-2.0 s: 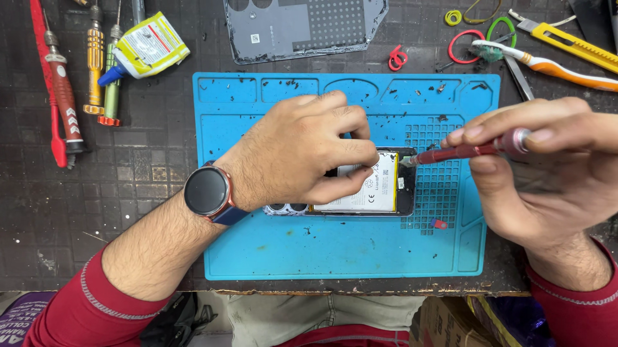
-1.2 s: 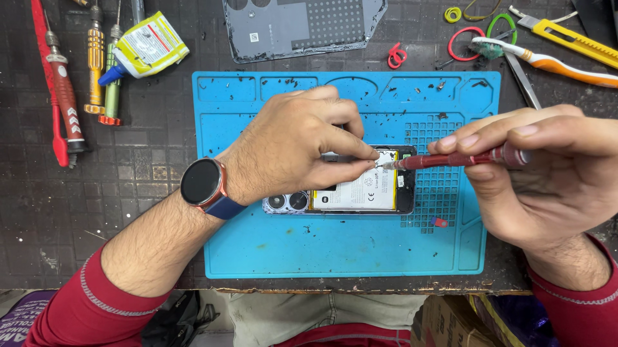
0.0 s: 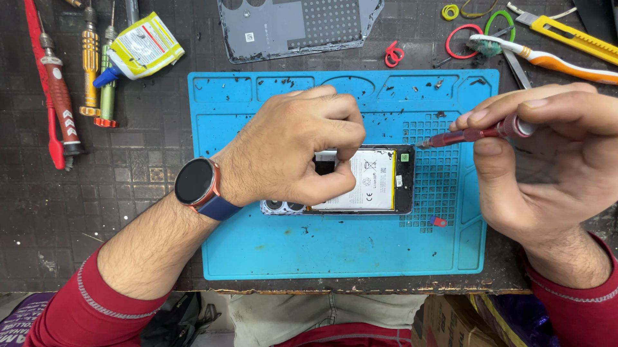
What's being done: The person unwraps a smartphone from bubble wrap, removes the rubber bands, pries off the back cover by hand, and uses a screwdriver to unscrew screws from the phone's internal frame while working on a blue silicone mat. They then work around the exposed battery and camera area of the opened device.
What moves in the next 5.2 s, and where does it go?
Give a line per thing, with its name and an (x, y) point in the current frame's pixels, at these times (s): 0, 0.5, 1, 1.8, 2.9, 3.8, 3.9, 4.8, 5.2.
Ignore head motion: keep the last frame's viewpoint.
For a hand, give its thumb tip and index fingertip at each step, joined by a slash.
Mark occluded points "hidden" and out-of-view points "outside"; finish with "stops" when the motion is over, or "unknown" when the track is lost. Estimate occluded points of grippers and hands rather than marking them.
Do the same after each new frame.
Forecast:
pink-red precision screwdriver: (473, 135) (478, 137) (469, 140) (529, 116) (412, 143) (315, 72) (310, 68) (384, 38) (495, 116)
left hand: (343, 171)/(330, 162) (358, 164)/(356, 159) (351, 176)/(350, 171) (361, 166)/(359, 159) (360, 168)/(355, 162) (269, 93)/(274, 81) (275, 96)/(278, 82) (290, 113)/(287, 98) (340, 222)/(373, 150)
right hand: (482, 134)/(532, 117) (486, 135)/(536, 117) (474, 138)/(524, 121) (479, 132)/(495, 100) (411, 156)/(431, 142) (315, 79)/(328, 63) (306, 77)/(318, 61) (400, 59)/(379, 54) (477, 133)/(527, 83)

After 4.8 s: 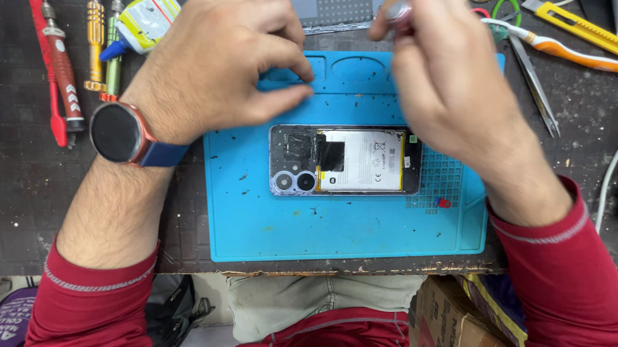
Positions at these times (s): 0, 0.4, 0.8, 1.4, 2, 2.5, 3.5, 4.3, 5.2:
pink-red precision screwdriver: (399, 16) (506, 93) (444, 156) (437, 166) (454, 208) (443, 210) (446, 203) (448, 192) (443, 199)
left hand: (300, 93)/(298, 77) (348, 203)/(383, 130) (346, 201)/(376, 123) (344, 199)/(370, 121) stops
right hand: (414, 38)/(393, 33) (489, 110)/(538, 61) (438, 162)/(474, 128) (441, 163)/(470, 135) (434, 216)/(442, 190) (437, 234)/(472, 231) (436, 212)/(469, 203) (448, 202)/(476, 193) (451, 212)/(481, 195)

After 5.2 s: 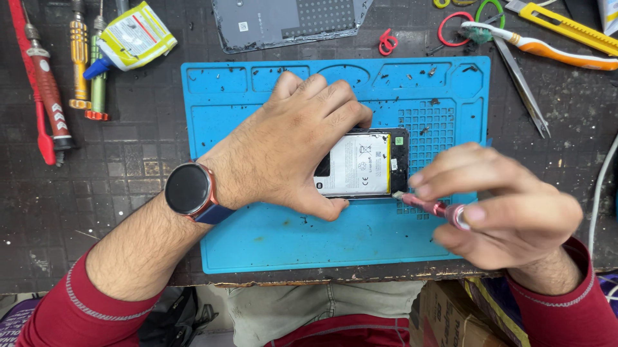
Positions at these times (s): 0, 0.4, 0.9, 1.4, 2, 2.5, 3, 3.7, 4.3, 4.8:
pink-red precision screwdriver: (432, 206) (433, 206) (433, 214) (434, 205) (434, 203) (443, 197) (444, 185) (483, 179) (485, 165) (471, 172)
left hand: (337, 204)/(357, 123) (337, 204)/(357, 124) (336, 205)/(358, 124) (336, 205)/(359, 125) (337, 204)/(357, 124) (337, 205)/(357, 125) (337, 204)/(355, 124) (372, 171)/(363, 162) (290, 88)/(300, 75) (258, 167)/(265, 103)
right hand: (441, 219)/(469, 202) (433, 216)/(465, 204) (432, 224)/(463, 212) (435, 210)/(464, 206) (428, 217)/(462, 199) (436, 207)/(464, 195) (451, 183)/(503, 158) (501, 171)/(555, 163) (500, 163)/(520, 154) (476, 172)/(551, 153)

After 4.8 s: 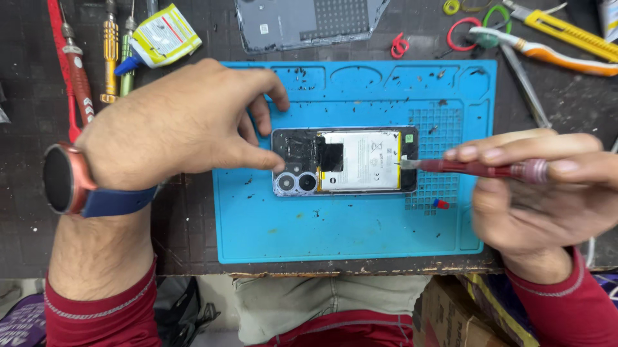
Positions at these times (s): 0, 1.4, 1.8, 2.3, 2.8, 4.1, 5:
pink-red precision screwdriver: (478, 169) (357, 136) (354, 141) (348, 146) (344, 147) (342, 141) (342, 132)
left hand: (273, 162)/(280, 102) (284, 170)/(313, 132) (282, 171)/(309, 134) stops
right hand: (483, 169)/(555, 151) (351, 138)/(389, 126) (337, 152)/(365, 138) (340, 162)/(359, 153) (345, 157)/(356, 148) (344, 147)/(363, 122) (348, 142)/(365, 117)

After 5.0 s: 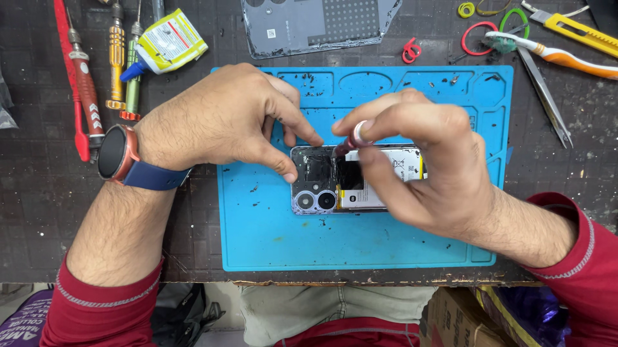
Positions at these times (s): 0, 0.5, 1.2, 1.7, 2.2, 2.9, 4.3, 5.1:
pink-red precision screwdriver: (351, 142) (352, 148) (350, 150) (356, 137) (382, 123) (400, 154) (336, 196) (345, 192)
left hand: (290, 182)/(313, 143) (289, 182)/(313, 142) (291, 182)/(313, 144) (294, 178)/(315, 141) (327, 146)/(327, 134) (320, 111)/(318, 101) (311, 89)/(311, 76) (330, 114)/(328, 103)
right hand: (357, 151)/(377, 128) (348, 157)/(369, 132) (350, 159)/(364, 143) (357, 147)/(367, 125) (393, 123)/(444, 91) (398, 152)/(440, 130) (332, 211)/(338, 200) (341, 205)/(350, 198)

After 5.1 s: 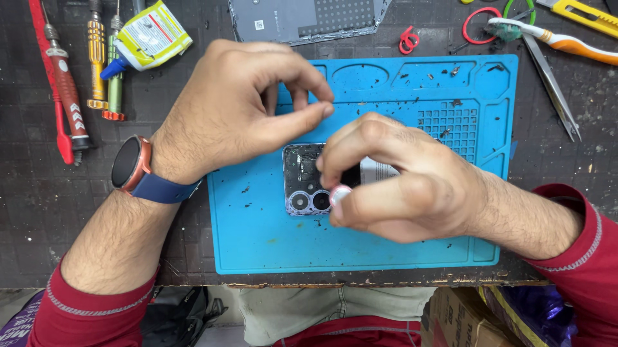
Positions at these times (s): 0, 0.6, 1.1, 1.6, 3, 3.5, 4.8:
pink-red precision screwdriver: (338, 193) (328, 196) (272, 182) (251, 200) (369, 134) (339, 166) (334, 192)
left hand: (323, 109)/(320, 97) (317, 153)/(319, 144) (310, 149)/(314, 140) (316, 144)/(317, 136) (317, 149)/(314, 139) (317, 147)/(317, 139) (320, 151)/(316, 140)
right hand: (335, 205)/(343, 199) (333, 207)/(335, 197) (335, 200)/(325, 199) (310, 216)/(269, 201) (351, 160)/(382, 100) (334, 187)/(334, 147) (339, 210)/(339, 195)

